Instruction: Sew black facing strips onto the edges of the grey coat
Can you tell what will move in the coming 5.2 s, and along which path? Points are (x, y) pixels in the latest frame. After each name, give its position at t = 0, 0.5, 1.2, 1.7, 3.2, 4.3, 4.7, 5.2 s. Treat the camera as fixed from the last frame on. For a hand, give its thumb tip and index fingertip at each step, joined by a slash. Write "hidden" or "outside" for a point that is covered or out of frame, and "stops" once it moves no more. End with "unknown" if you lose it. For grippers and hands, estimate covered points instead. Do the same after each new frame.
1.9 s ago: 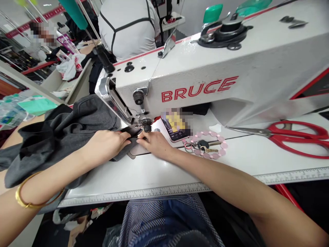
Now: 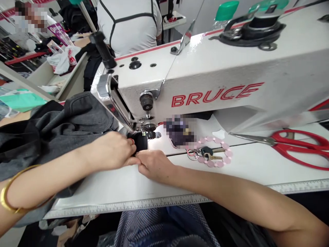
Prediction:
grey coat: (57, 134) (61, 138) (57, 134) (61, 135) (61, 133) (68, 141) (65, 142) (71, 138)
left hand: (140, 161)/(127, 155) (135, 157)/(130, 161) (140, 163)/(129, 159) (136, 156)/(126, 156) (130, 149)/(122, 148) (131, 148)/(137, 150) (134, 147)/(142, 143) (139, 140)/(139, 138)
right hand: (138, 162)/(140, 165) (139, 155)/(140, 157) (135, 165)/(139, 167) (142, 153)/(136, 154) (138, 152)/(139, 149) (144, 158)/(143, 161) (146, 151)/(147, 155) (139, 145)/(142, 149)

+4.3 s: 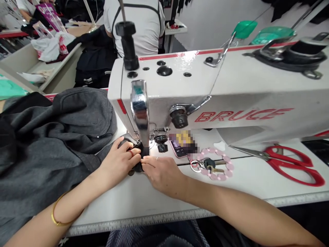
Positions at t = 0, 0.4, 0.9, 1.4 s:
left hand: (132, 156)/(138, 159) (135, 156)/(143, 151) (141, 147)/(141, 145) (135, 156)/(144, 151)
right hand: (146, 168)/(144, 171) (149, 161)/(149, 165) (143, 155)/(145, 158) (149, 163)/(148, 166)

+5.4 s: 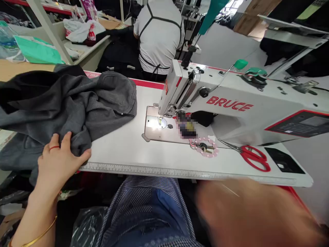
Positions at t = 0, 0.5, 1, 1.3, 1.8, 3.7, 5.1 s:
grey coat: (69, 110) (45, 102) (76, 121) (83, 106) (85, 109) (89, 104) (84, 102)

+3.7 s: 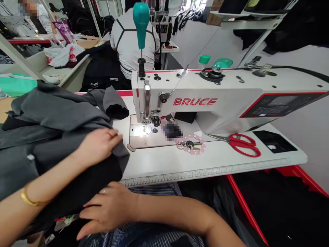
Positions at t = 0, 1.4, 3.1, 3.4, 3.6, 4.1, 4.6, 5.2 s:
grey coat: (57, 130) (49, 130) hidden (81, 146) (88, 141) (99, 129) (102, 128) (103, 129)
left hand: (115, 146)/(122, 141) (93, 160)/(104, 154) unknown
right hand: (72, 236)/(83, 210) (78, 204)/(87, 183) (92, 174)/(89, 173) (132, 184)/(127, 180) (133, 172)/(128, 166) (172, 128)/(169, 128) (181, 130)/(172, 130) (179, 129)/(172, 128)

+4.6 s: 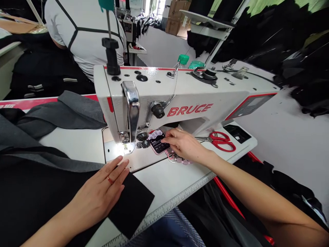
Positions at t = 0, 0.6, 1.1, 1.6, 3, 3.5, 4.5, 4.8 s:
grey coat: (44, 175) (46, 176) (47, 176) (48, 177) hidden hidden outside outside
black facing strip: hidden hidden hidden hidden outside (144, 235) (115, 183) (115, 183)
left hand: (120, 184)/(131, 171) (119, 186)/(133, 175) (120, 189)/(132, 178) (126, 188)/(137, 179) outside/(155, 244) (144, 223)/(136, 227) (110, 177)/(103, 182) (111, 176)/(103, 180)
right hand: (171, 142)/(161, 142) (169, 140)/(160, 140) (167, 116)/(168, 116) (169, 115)/(166, 112) (172, 246)/outside (156, 243)/(156, 217) (128, 192)/(119, 194) (130, 194)/(122, 196)

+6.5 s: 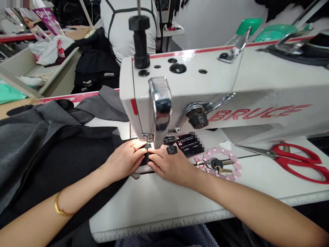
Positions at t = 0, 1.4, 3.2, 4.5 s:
grey coat: (54, 161) (67, 150) (82, 136) (23, 182)
black facing strip: (145, 157) (149, 159) hidden (136, 150)
left hand: (143, 155)/(147, 153) (144, 157)/(149, 156) (139, 142)/(134, 147) (34, 213)/(48, 190)
right hand: (150, 161)/(154, 161) (156, 152)/(156, 159) (198, 124)/(189, 123) (201, 139)/(183, 130)

